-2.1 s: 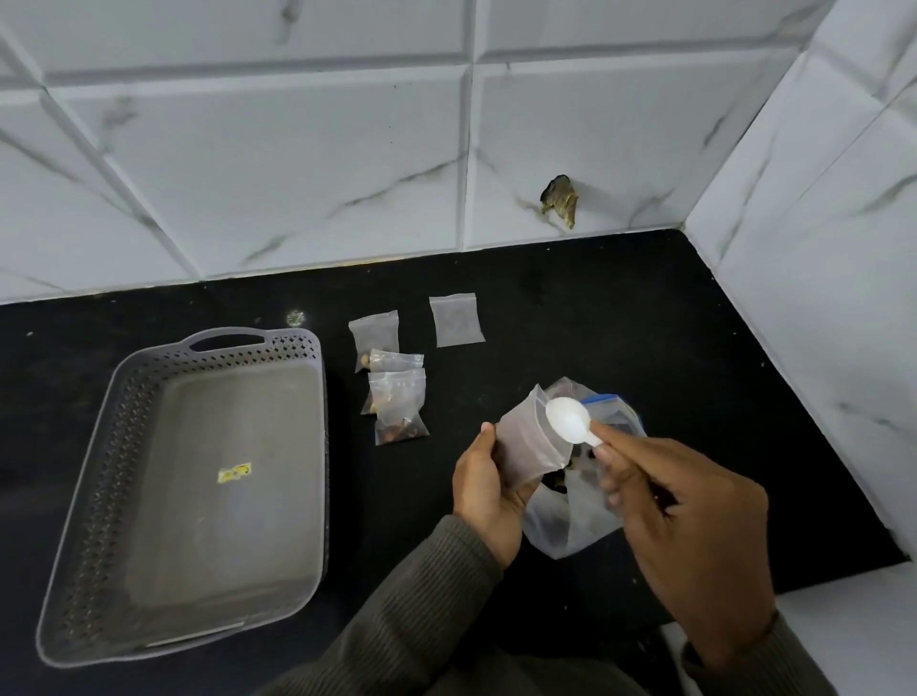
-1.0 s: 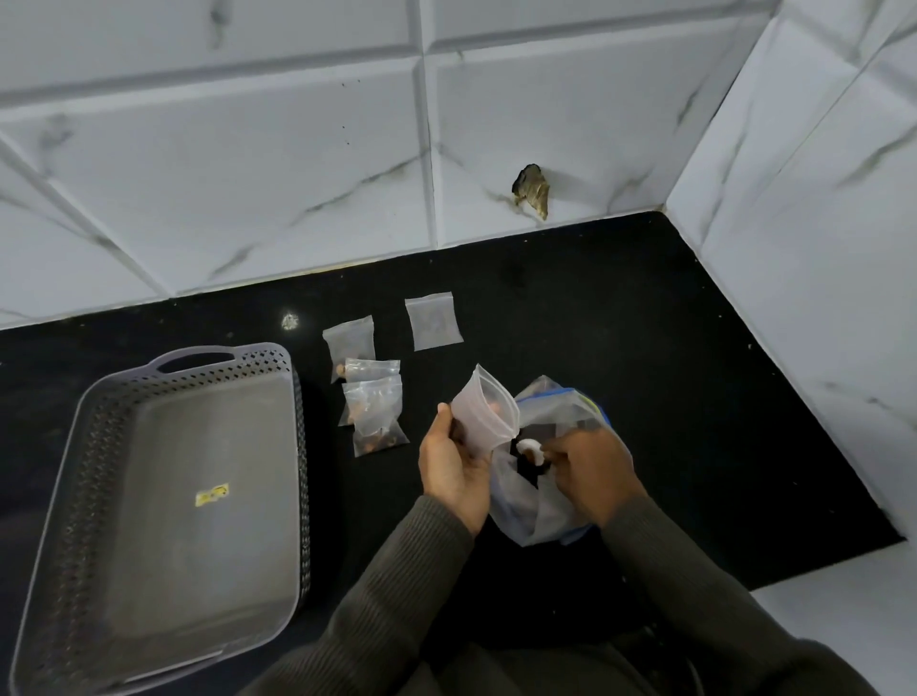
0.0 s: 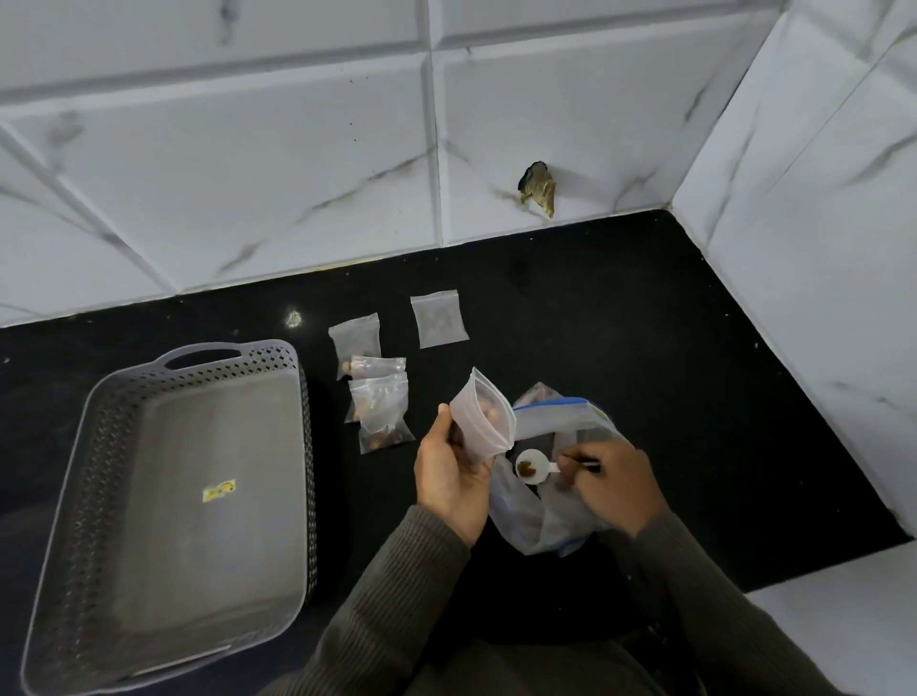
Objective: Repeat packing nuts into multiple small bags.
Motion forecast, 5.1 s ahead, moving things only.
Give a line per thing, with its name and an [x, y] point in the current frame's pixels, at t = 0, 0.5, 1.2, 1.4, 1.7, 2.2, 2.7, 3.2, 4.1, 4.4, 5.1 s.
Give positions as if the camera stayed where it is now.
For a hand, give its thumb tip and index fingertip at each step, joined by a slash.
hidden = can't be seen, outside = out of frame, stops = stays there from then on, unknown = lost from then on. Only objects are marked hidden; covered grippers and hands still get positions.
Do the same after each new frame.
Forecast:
white plastic measuring scoop: [539, 466] [575, 426] [526, 409] [524, 402] [528, 406] [580, 387] [539, 456] [540, 484] [563, 468] [562, 471] [561, 489]
small clear zip bag: [483, 416] [488, 430] [499, 429] [500, 427] [504, 424] [492, 426] [470, 433] [507, 447] [515, 436] [519, 425] [500, 488]
large blue-zip bag of nuts: [552, 476] [552, 476] [552, 476] [552, 476] [552, 476] [552, 476] [552, 476] [552, 476] [552, 476] [552, 476] [553, 507]
left hand: [456, 407]/[477, 404] [465, 415]/[488, 413] [465, 415]/[495, 414] [467, 416]/[497, 415] [471, 413]/[501, 414] [463, 418]/[487, 415] [440, 426]/[462, 427] [474, 431]/[499, 433] [479, 417]/[503, 415] [482, 400]/[509, 404] [475, 464]/[499, 466]
right hand: [560, 466]/[550, 465] [611, 425]/[594, 427] [567, 483]/[563, 437] [553, 444]/[561, 431] [551, 463]/[567, 447] [616, 418]/[615, 399] [557, 458]/[549, 459] [554, 473]/[532, 471] [580, 483]/[563, 468] [565, 479]/[556, 462] [561, 479]/[554, 475]

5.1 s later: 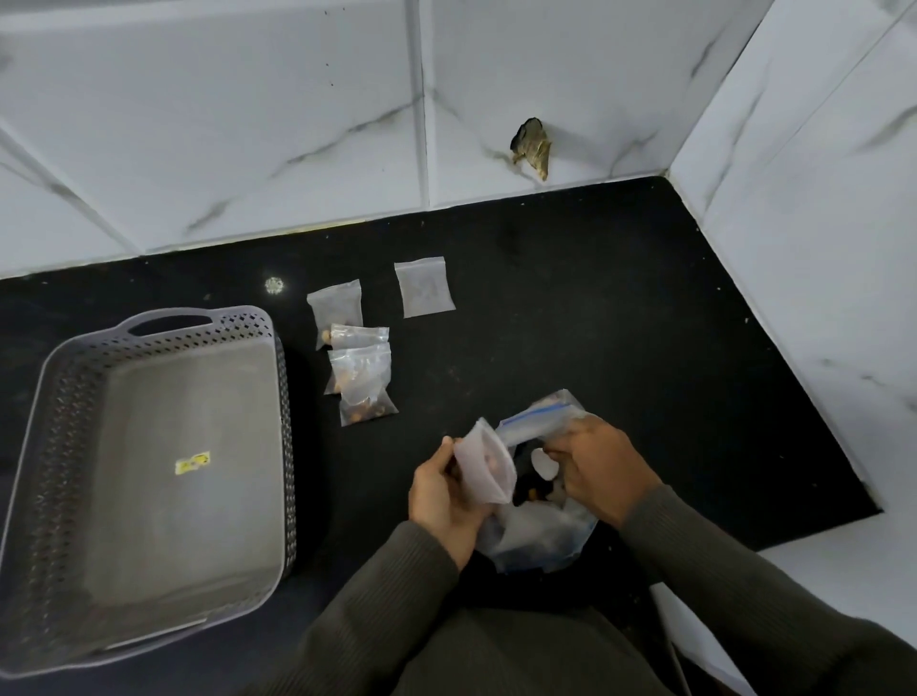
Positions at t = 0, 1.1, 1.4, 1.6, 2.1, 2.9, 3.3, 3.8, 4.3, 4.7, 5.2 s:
white plastic measuring scoop: [546, 464] [515, 433] [508, 443] [509, 440] [507, 434] [536, 434] [546, 406] [515, 405] [514, 394] [512, 378] [521, 371]
small clear zip bag: [484, 462] [478, 474] [477, 475] [478, 474] [471, 461] [476, 436] [477, 419] [478, 411] [487, 403] [489, 395] [494, 392]
large blue-zip bag of nuts: [540, 488] [518, 444] [514, 442] [518, 442] [522, 448] [534, 467] stops
left hand: [459, 439]/[484, 440] [456, 438]/[478, 441] [458, 438]/[477, 439] [460, 436]/[483, 437] [451, 425]/[477, 430] [463, 414]/[481, 414] [465, 400]/[485, 400] [446, 388]/[472, 388] [442, 384]/[470, 382] [445, 382]/[467, 381] [453, 377]/[472, 376]
right hand: [547, 454]/[540, 449] [516, 431]/[509, 425] [512, 427]/[503, 432] [521, 422]/[507, 429] [529, 422]/[511, 423] [568, 438]/[549, 429] [587, 414]/[561, 399] [552, 413]/[534, 390] [547, 416]/[531, 390] [541, 424]/[545, 380] [555, 422]/[563, 367]

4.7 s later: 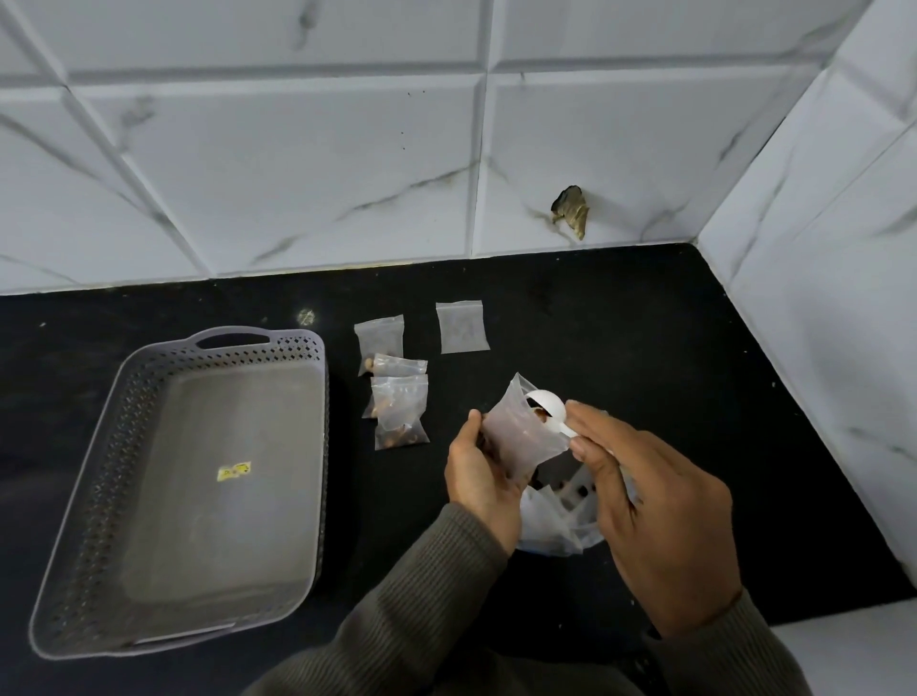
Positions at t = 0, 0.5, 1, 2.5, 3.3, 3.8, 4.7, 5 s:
white plastic measuring scoop: [552, 412] [561, 406] [559, 410] [538, 474] [580, 471] [568, 419] [546, 423] [545, 437]
small clear zip bag: [521, 431] [528, 428] [530, 430] [491, 471] [500, 451] [514, 441] stops
left hand: [482, 414]/[501, 416] [491, 409]/[507, 411] [496, 410]/[509, 414] [462, 445]/[494, 450] [476, 421]/[504, 425] [489, 409]/[516, 412] [492, 408]/[516, 415] [486, 416]/[508, 420]
right hand: [577, 458]/[583, 416] [591, 456]/[601, 405] [604, 450]/[605, 418] [553, 473]/[545, 473] [606, 479]/[594, 468] [599, 426]/[584, 415] [592, 475]/[582, 444] [596, 460]/[583, 445]

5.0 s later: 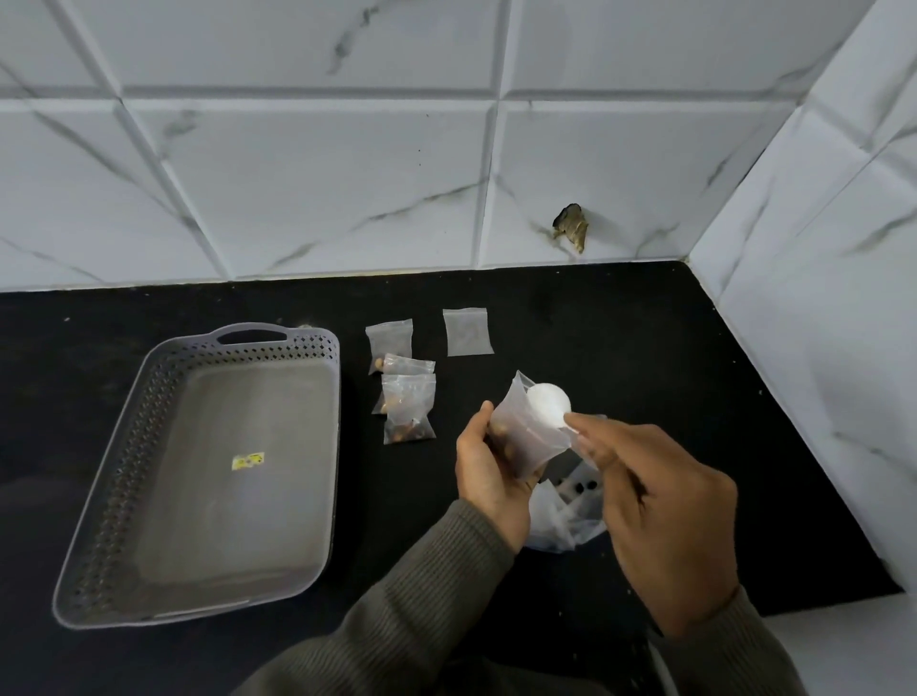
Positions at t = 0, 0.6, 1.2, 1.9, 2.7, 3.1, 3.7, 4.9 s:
white plastic measuring scoop: [553, 408] [583, 469] [559, 472] [563, 479] stops
small clear zip bag: [524, 428] [479, 468] [459, 479] [436, 439] [422, 412] [422, 413] [412, 415] [408, 403]
left hand: [495, 404]/[513, 412] [455, 455]/[472, 452] [436, 464]/[451, 462] [408, 423]/[429, 417] [425, 392]/[424, 384] [422, 395]/[423, 394] [410, 414]/[416, 408] [391, 416]/[388, 405]
right hand: [598, 431]/[586, 420] [607, 483]/[596, 464] [573, 484]/[575, 465] [470, 454]/[461, 440] [443, 391]/[447, 368] [441, 393]/[458, 369] [439, 388]/[450, 365] [429, 410]/[433, 401]

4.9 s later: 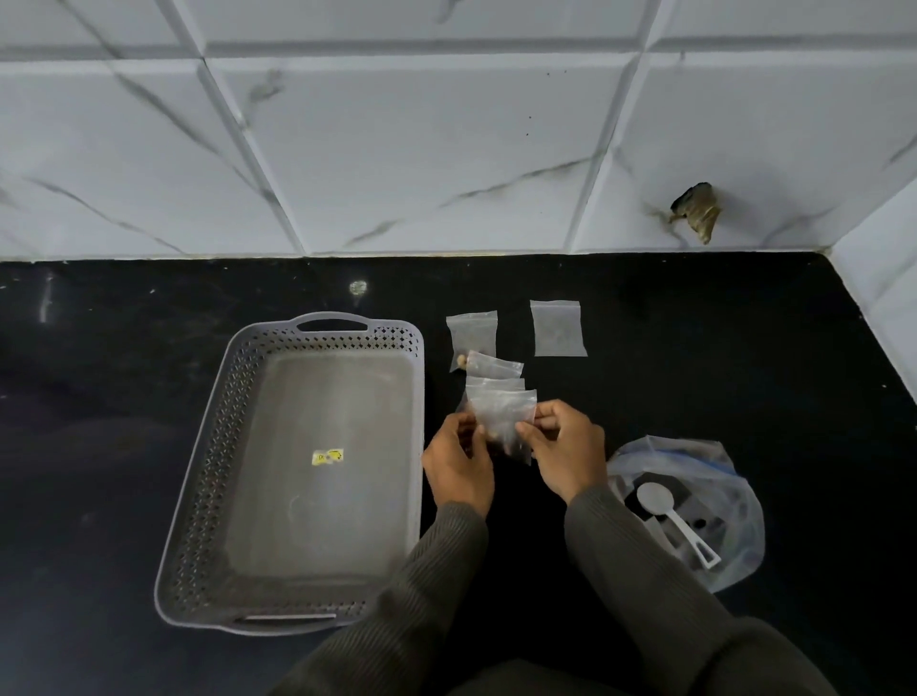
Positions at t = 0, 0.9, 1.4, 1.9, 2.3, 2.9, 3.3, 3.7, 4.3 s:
small clear zip bag: [557, 329] [557, 329] [556, 324] [565, 342] [575, 426] [567, 517] [575, 520] [580, 511] [560, 495]
left hand: [478, 426]/[474, 413] [535, 358]/[530, 332] [554, 320]/[532, 306] [552, 333]/[543, 315] [551, 436]/[553, 420] [549, 502]/[557, 492] [549, 508]/[559, 510] [551, 500]/[560, 498] [537, 472]/[543, 477]
right hand: [520, 425]/[525, 414] [574, 359]/[581, 344] [561, 334]/[581, 322] [575, 353]/[587, 327] [589, 419]/[571, 434] [553, 529]/[556, 533] [556, 540]/[552, 542] [568, 525]/[559, 522] [585, 497]/[582, 497]

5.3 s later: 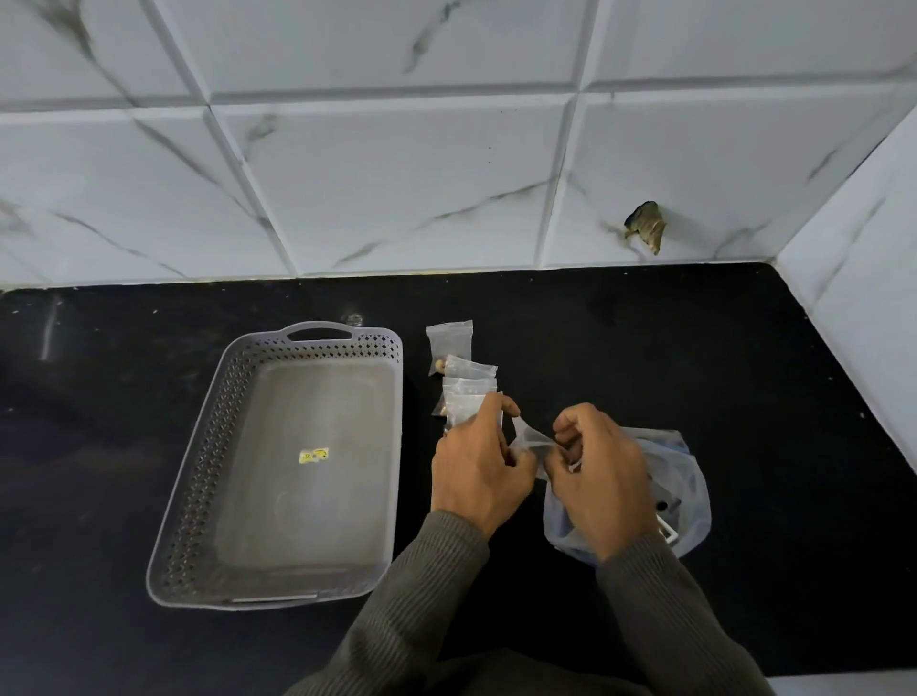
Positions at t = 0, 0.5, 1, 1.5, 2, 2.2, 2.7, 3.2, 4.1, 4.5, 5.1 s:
white plastic measuring scoop: [665, 528] [665, 528] [665, 528] [665, 528] [665, 528] [665, 528] [665, 528] [665, 528] [660, 472] [643, 475] [601, 478]
small clear zip bag: [533, 442] [530, 435] [527, 491] [536, 445] [521, 440] [523, 432] [515, 432] [528, 465] [571, 471] [572, 484] [522, 454]
large blue-zip bag of nuts: [635, 494] [635, 494] [635, 494] [635, 494] [635, 494] [635, 494] [635, 494] [635, 494] [638, 503] [631, 499] [598, 497]
left hand: [532, 443]/[518, 410] [541, 446]/[533, 408] [548, 450]/[541, 408] [502, 402]/[508, 389] [490, 394]/[524, 415] [483, 395]/[516, 416] [480, 393]/[521, 420] [504, 422]/[556, 446] [549, 430]/[602, 458] [538, 429]/[581, 461] [493, 420]/[534, 432]
right hand: [548, 451]/[553, 429] [534, 478]/[532, 456] [531, 491]/[514, 461] [556, 466]/[536, 449] [536, 433]/[523, 433] [499, 468]/[505, 435] [483, 481]/[491, 449] [665, 499]/[658, 485] [649, 495]/[649, 476] [633, 487]/[627, 471] [592, 491]/[597, 509]

